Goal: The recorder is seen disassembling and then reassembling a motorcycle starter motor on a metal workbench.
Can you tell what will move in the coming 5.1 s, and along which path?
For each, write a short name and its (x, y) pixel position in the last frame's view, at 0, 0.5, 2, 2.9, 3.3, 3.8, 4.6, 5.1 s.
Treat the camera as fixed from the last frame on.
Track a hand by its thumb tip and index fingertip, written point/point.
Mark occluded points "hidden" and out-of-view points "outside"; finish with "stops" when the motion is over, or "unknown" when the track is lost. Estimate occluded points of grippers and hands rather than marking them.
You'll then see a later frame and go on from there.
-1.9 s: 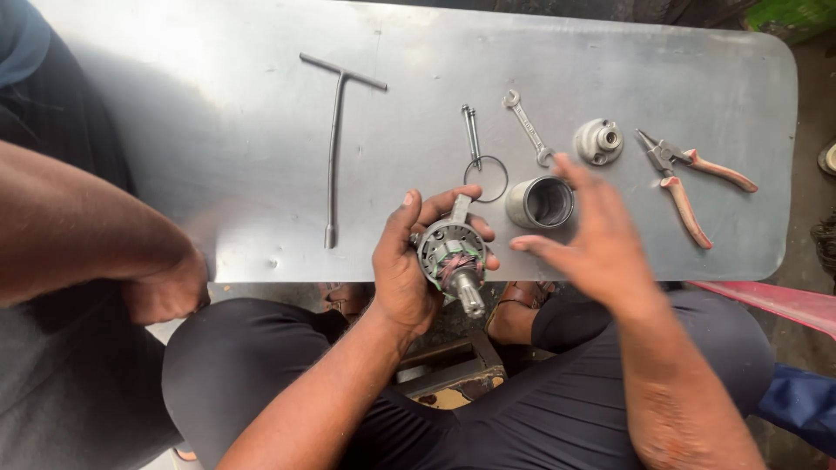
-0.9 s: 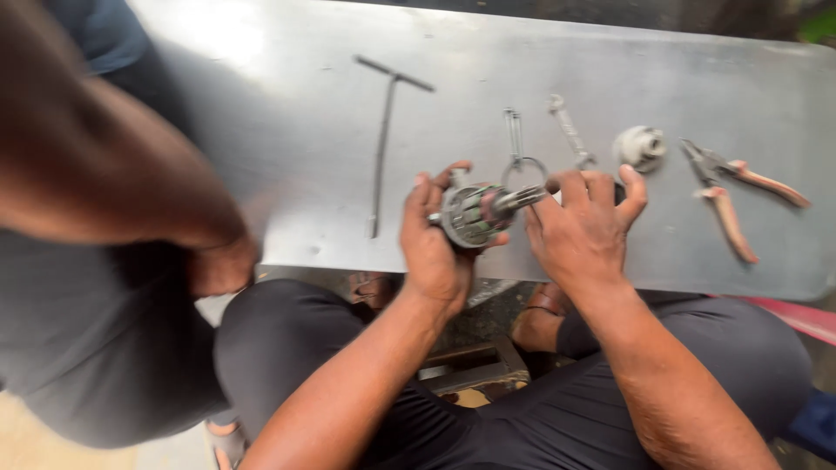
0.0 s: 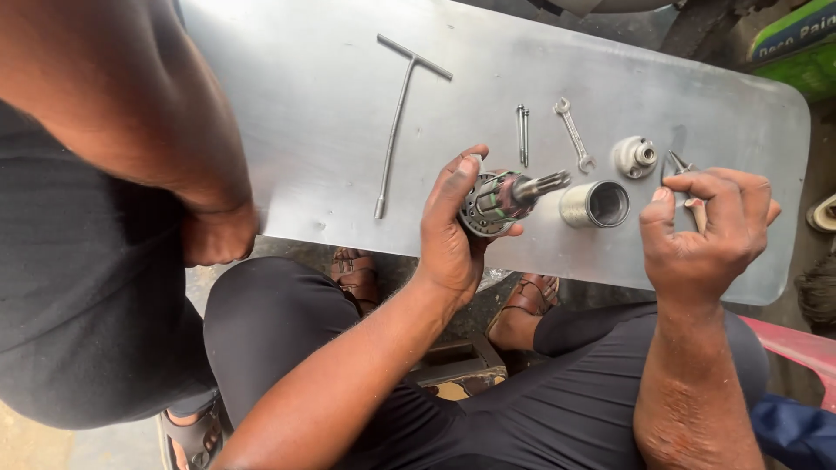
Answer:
starter motor armature with end bracket: (499, 200) (525, 246) (542, 277) (561, 290) (573, 296) (583, 323) (575, 326) (579, 337)
cylindrical metal motor housing: (594, 205) (594, 205) (579, 214) (559, 206) (536, 207) (537, 208) (547, 220) (573, 223)
thin black rubber O-ring: (677, 176) (569, 191) (584, 201) (571, 200) (557, 201) (560, 205) (571, 217) (601, 222)
left hand: (459, 161)/(485, 147) (525, 200)/(546, 187) (562, 235)/(569, 211) (581, 254)/(573, 221) (588, 265)/(568, 220) (597, 292)/(574, 237) (591, 297)/(581, 241) (603, 312)/(597, 253)
right hand: (668, 212)/(668, 203) (573, 226)/(578, 213) (600, 203)/(585, 179) (589, 198)/(569, 177) (580, 200)/(545, 186) (583, 197)/(547, 187) (583, 208)/(546, 195) (619, 206)/(577, 190)

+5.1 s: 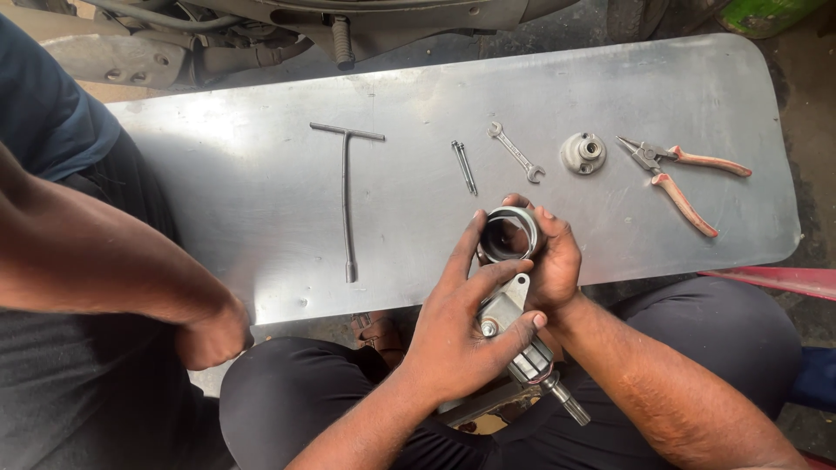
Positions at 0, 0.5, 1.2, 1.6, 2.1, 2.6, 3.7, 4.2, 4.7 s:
starter motor armature with end bracket: (525, 352) (492, 326) (457, 301) (458, 317) (464, 320) (514, 382) (494, 384) (473, 355) (472, 355)
cylindrical metal motor housing: (511, 236) (525, 230) (517, 237) (502, 240) (475, 253) (457, 262) (459, 267) (462, 263) (466, 263)
thin black rubber O-ring: (504, 239) (491, 235) (449, 246) (443, 252) (467, 253) (468, 264) (456, 269) (461, 263) (459, 252)
left hand: (538, 322)/(524, 264) (502, 298)/(493, 241) (460, 264)/(479, 236) (467, 279)/(484, 250) (481, 281)/(497, 264) (521, 351)/(510, 293) (495, 351)/(480, 289) (474, 323)/(456, 268) (479, 333)/(475, 272)
right hand: (543, 209)/(505, 204) (563, 202)/(518, 195) (532, 229)/(519, 203) (525, 223)/(499, 210) (492, 237)/(461, 235) (482, 237)/(450, 237) (483, 239)/(452, 240) (491, 236)/(454, 238) (494, 234)/(456, 234)

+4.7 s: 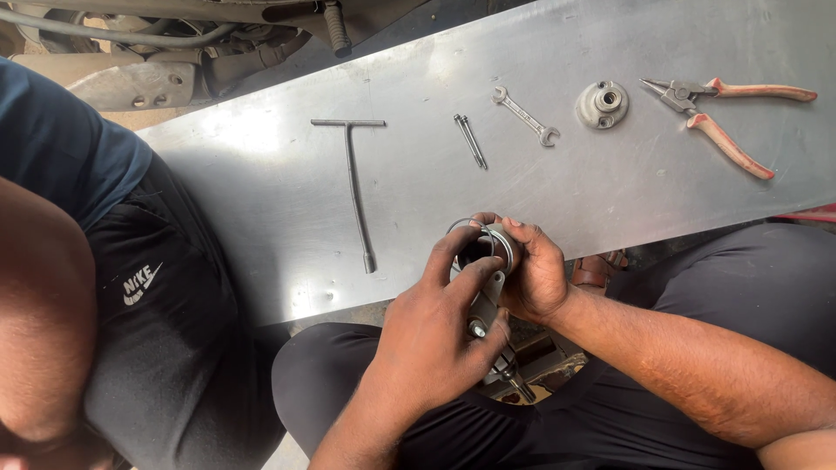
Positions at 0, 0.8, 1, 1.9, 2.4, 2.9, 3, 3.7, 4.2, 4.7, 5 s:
starter motor armature with end bracket: (494, 350) (495, 359) (495, 363) (492, 357) (492, 354) (492, 352) (491, 351) (479, 352) (484, 348) (498, 347) (510, 357)
cylindrical metal motor housing: (487, 252) (500, 245) (505, 243) (516, 233) (520, 230) (517, 236) (515, 238) (505, 252) (504, 253) (509, 240) (522, 229)
thin black rubber O-ring: (474, 243) (496, 248) (501, 246) (513, 236) (516, 233) (513, 239) (511, 241) (502, 256) (501, 260) (507, 245) (520, 232)
left hand: (499, 327)/(490, 264) (507, 359)/(514, 294) (509, 366)/(518, 299) (505, 363)/(513, 296) (507, 353)/(510, 285) (505, 348)/(506, 285) (506, 348)/(507, 284) (491, 353)/(500, 291) (493, 364)/(515, 303) (499, 363)/(525, 312) (511, 369)/(527, 319)
right hand: (512, 219)/(474, 223) (533, 204)/(484, 216) (539, 202)/(489, 213) (560, 189)/(504, 200) (565, 186)/(507, 197) (557, 193)/(500, 203) (554, 195)/(498, 205) (534, 211)/(489, 220) (526, 215)/(484, 223) (537, 199)/(494, 208) (554, 189)/(508, 196)

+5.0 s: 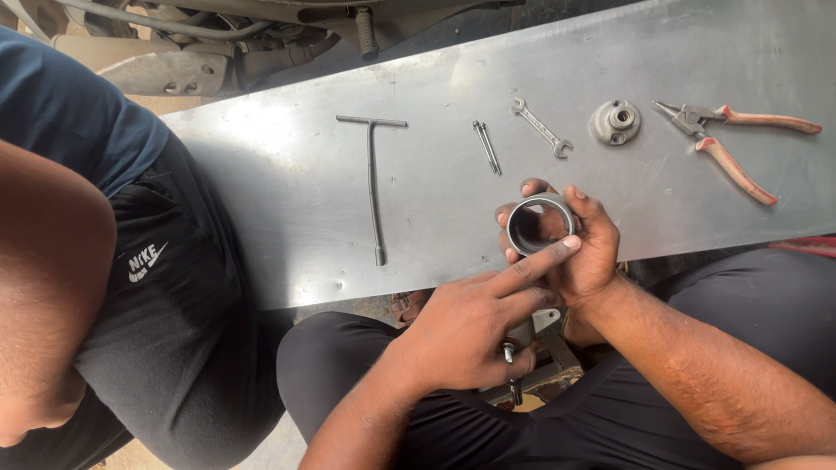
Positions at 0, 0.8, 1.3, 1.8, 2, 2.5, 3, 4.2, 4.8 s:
starter motor armature with end bracket: (520, 347) (551, 342) (570, 340) (570, 334) (575, 323) (569, 326) (594, 350) (502, 235) (492, 269)
cylindrical metal motor housing: (541, 226) (582, 199) (607, 181) (619, 197) (620, 200) (603, 202) (610, 200) (648, 181) (666, 205)
left hand: (520, 359)/(539, 312) (574, 259)/(571, 225) (584, 346)/(582, 297) (572, 340)/(588, 284) (579, 341)/(596, 283) (578, 333)/(590, 273) (609, 354)/(620, 297) (428, 222)/(468, 200) (441, 243)/(482, 191)

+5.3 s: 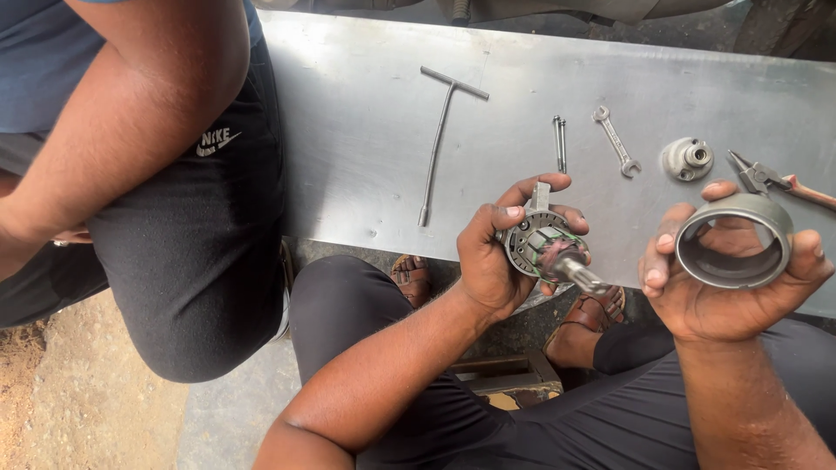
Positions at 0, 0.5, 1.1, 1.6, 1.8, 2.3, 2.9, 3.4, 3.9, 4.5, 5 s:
starter motor armature with end bracket: (549, 249) (549, 244) (541, 241) (527, 230) (531, 244) (549, 271) (561, 239) (655, 262) (643, 282) (633, 288) (606, 277)
cylindrical metal motor housing: (734, 242) (728, 241) (720, 240) (732, 242) (735, 248) (737, 257) (707, 236) (816, 208) (797, 246) (784, 249) (713, 219)
left hand: (514, 210)/(562, 186) (507, 195)/(562, 171) (464, 182)/(557, 169) (489, 172)/(553, 164) (491, 177)/(565, 168) (494, 201)/(570, 188) (510, 191)/(535, 209) (625, 298)/(611, 215) (594, 262)/(620, 193) (583, 267)/(630, 256) (585, 244)/(619, 248)
right hand: (824, 245)/(708, 214) (817, 246)/(709, 213) (801, 239)/(700, 210) (823, 241)/(713, 210) (823, 246)/(720, 199) (825, 258)/(720, 216) (754, 254)/(737, 207) outside/(783, 212) outside/(787, 202) outside/(780, 191) (800, 246)/(722, 194)

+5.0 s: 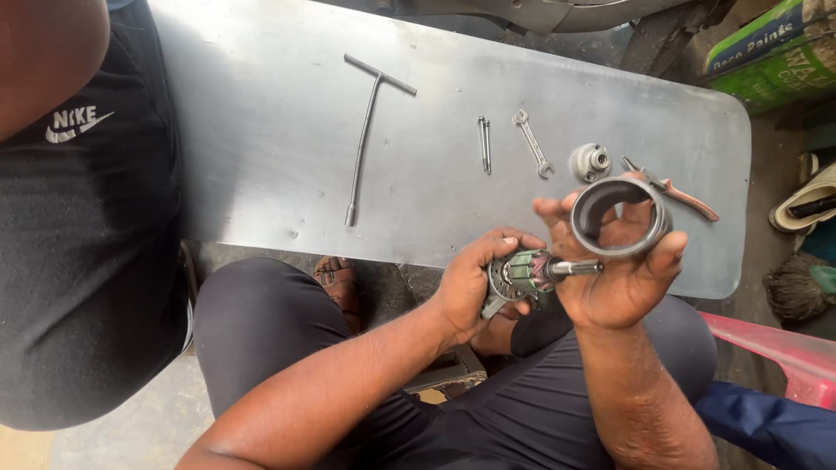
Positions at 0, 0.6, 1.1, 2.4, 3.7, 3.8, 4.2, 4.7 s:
starter motor armature with end bracket: (526, 273) (516, 254) (521, 255) (502, 262) (496, 264) (495, 267) (484, 265) (473, 260)
cylindrical metal motor housing: (619, 218) (650, 242) (636, 252) (541, 259) (534, 261) (535, 263) (520, 264) (513, 252)
left hand: (507, 241)/(537, 244) (468, 214)/(517, 229) (492, 227)/(519, 230) (495, 224)/(508, 221) (481, 217)/(518, 212) (484, 219)/(521, 210) (450, 207)/(529, 208) (425, 208)/(509, 213)
right hand: (687, 243)/(626, 194) (654, 278)/(675, 209) (609, 289)/(652, 210) (532, 296)/(543, 225) (527, 294)/(532, 226) (527, 300)/(533, 229) (521, 302)/(526, 230) (510, 287)/(517, 222)

